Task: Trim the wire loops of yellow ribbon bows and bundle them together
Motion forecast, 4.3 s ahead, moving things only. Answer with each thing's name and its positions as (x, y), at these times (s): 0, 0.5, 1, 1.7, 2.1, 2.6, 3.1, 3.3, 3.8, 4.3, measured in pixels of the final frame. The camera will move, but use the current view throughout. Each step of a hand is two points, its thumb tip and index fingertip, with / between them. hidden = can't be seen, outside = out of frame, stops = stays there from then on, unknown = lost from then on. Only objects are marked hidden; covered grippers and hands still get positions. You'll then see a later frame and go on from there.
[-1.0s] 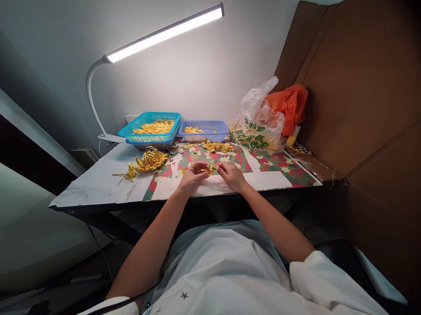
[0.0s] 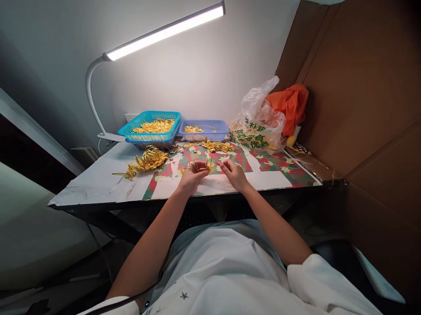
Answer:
small black thread snips: (220, 164) (218, 171) (219, 170) (230, 163) (222, 156) (207, 152) (209, 149) (210, 147) (212, 144) (220, 159)
small bundle of yellow ribbon bows: (207, 165) (206, 168) (206, 168) (207, 168) (205, 169) (200, 169) (188, 168) (189, 170) (197, 164) (201, 168)
left hand: (212, 171)/(205, 165) (213, 172)/(205, 166) (215, 173)/(207, 166) (214, 172)/(207, 167) (216, 174)/(210, 165) (204, 161)/(205, 165) (191, 159)/(188, 154) (195, 162)/(188, 155) (202, 159)/(200, 157) (210, 166)/(206, 164)
right hand: (220, 165)/(221, 170) (216, 174)/(219, 173) (217, 173)/(220, 172) (222, 163)/(224, 163) (213, 157)/(215, 161) (203, 160)/(206, 160) (210, 148)/(213, 145) (210, 146)/(213, 144) (204, 152)/(208, 155) (216, 163)/(217, 165)

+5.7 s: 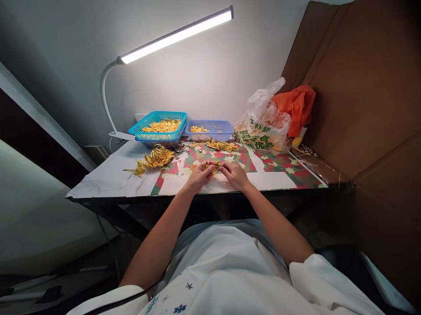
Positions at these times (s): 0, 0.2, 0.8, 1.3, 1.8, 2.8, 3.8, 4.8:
small black thread snips: (221, 166) (221, 166) (222, 169) (222, 168) (222, 167) (233, 162) (227, 164) (221, 150)
left hand: (212, 162)/(214, 164) (211, 162)/(213, 162) (216, 166)/(214, 161) (220, 169)/(218, 164) (220, 169)/(218, 164) (218, 168)/(217, 162) (218, 169)/(218, 164) (213, 162)/(214, 164)
right hand: (219, 167)/(220, 172) (220, 167)/(221, 172) (219, 173)/(222, 174) (219, 171)/(221, 171) (220, 170)/(222, 169) (224, 163)/(227, 164) (223, 163)/(225, 166) (217, 154)/(218, 154)

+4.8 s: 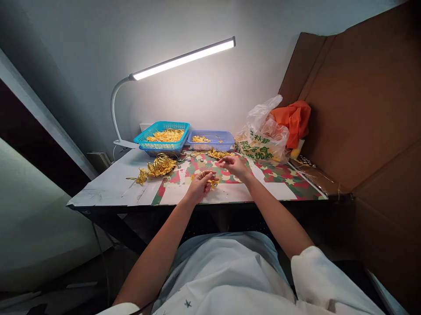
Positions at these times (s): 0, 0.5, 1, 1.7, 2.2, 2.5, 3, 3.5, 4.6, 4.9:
small black thread snips: (223, 160) hidden hidden (228, 165) (229, 168) (240, 162) (233, 168) (228, 169) (229, 179) (229, 179)
small bundle of yellow ribbon bows: (209, 180) (203, 172) (198, 174) (203, 177) (207, 176) (205, 174) (207, 178) stops
yellow ribbon bow with wire loop: hidden (228, 158) (242, 157) (220, 175) (222, 180) (231, 172) (222, 181) stops
left hand: (215, 172)/(216, 174) (213, 173)/(207, 161) (210, 173)/(200, 158) (220, 178)/(214, 169) (221, 179)/(214, 163) (218, 177)/(212, 162) (222, 178)/(222, 169) (224, 183)/(220, 175) stops
right hand: (219, 164)/(219, 164) (229, 157)/(231, 155) (242, 145)/(244, 145) (223, 171)/(226, 172) (226, 175)/(228, 173) (236, 168)/(237, 168) (229, 176)/(230, 175) (224, 172)/(225, 172) (224, 183)/(228, 180) (225, 182)/(229, 179)

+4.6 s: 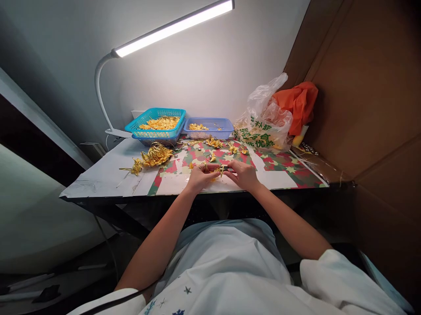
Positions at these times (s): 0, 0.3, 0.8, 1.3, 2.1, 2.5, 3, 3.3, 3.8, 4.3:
small black thread snips: (228, 168) (228, 168) (228, 169) (229, 169) (232, 160) (227, 163) (226, 165) (226, 166) (224, 169) (228, 168)
right hand: (223, 172)/(227, 169) (223, 171)/(228, 168) (223, 171)/(227, 170) (224, 170)/(228, 172) (220, 164)/(219, 164) (225, 163)/(220, 161) (224, 166)/(225, 173) (228, 163)/(225, 173) (222, 171)/(223, 173) (224, 170)/(226, 169)

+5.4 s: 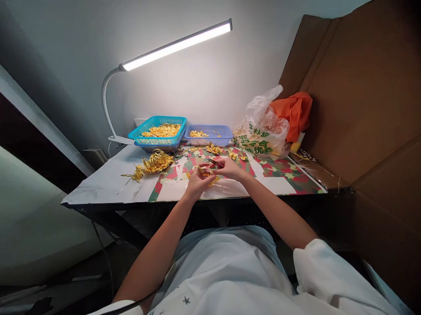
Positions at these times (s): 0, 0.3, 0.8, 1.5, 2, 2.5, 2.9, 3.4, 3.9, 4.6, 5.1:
small black thread snips: (215, 162) (217, 167) (210, 162) (215, 161) (219, 164) (226, 164) (220, 173) (223, 168) (222, 165) (226, 164) (219, 172)
small bundle of yellow ribbon bows: (204, 173) (206, 174) (204, 173) (193, 172) (197, 172) (203, 176) (201, 175) (202, 175) (204, 176) (207, 177) (203, 176)
yellow ribbon bow with wire loop: hidden hidden hidden (212, 162) (212, 169) (211, 178) (213, 175) stops
left hand: (218, 175)/(209, 166) (219, 178)/(211, 167) (215, 170)/(210, 177) (200, 164)/(199, 159) (212, 168)/(209, 165) (209, 168)/(210, 167) (210, 169)/(211, 169) (206, 166)/(207, 165) (206, 165)/(209, 166) (219, 174)/(212, 172) (216, 173)/(210, 172)
right hand: (213, 173)/(211, 173) (213, 174)/(215, 176) (208, 168)/(207, 167) (209, 165)/(215, 166) (212, 172)/(217, 174) (216, 172)/(218, 169) (211, 181)/(216, 175) (217, 172)/(219, 172) (217, 175)/(218, 171) (219, 168)/(221, 167) (216, 176)/(219, 175)

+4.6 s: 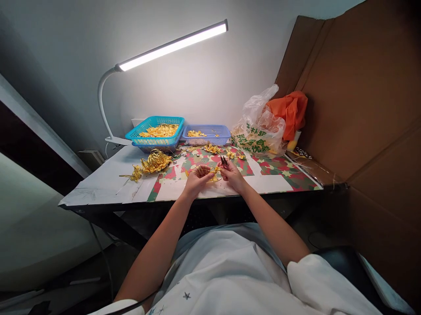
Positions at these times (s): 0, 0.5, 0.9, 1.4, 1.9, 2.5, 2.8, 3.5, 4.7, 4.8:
small black thread snips: (224, 163) (217, 171) (217, 171) (217, 172) (217, 172) (228, 164) (224, 159) (220, 162) (213, 147) (207, 153)
small bundle of yellow ribbon bows: (205, 176) (201, 175) (201, 175) (201, 176) (201, 175) (201, 175) (202, 173) (200, 174) (188, 170) (188, 171)
left hand: (218, 173)/(211, 170) (214, 172)/(208, 171) (213, 169)/(207, 171) (214, 170)/(208, 171) (215, 172)/(207, 174) (211, 169)/(207, 171) (210, 169)/(207, 174) (203, 165)/(205, 166) (206, 165)/(203, 161) (208, 166)/(204, 161)
right hand: (218, 166)/(219, 166) (215, 175)/(218, 174) (216, 175)/(218, 173) (215, 175)/(217, 173) (215, 175)/(217, 177) (218, 169)/(223, 173) (216, 164)/(221, 170) (213, 166)/(215, 169) (215, 147)/(215, 150) (213, 151)/(212, 154)

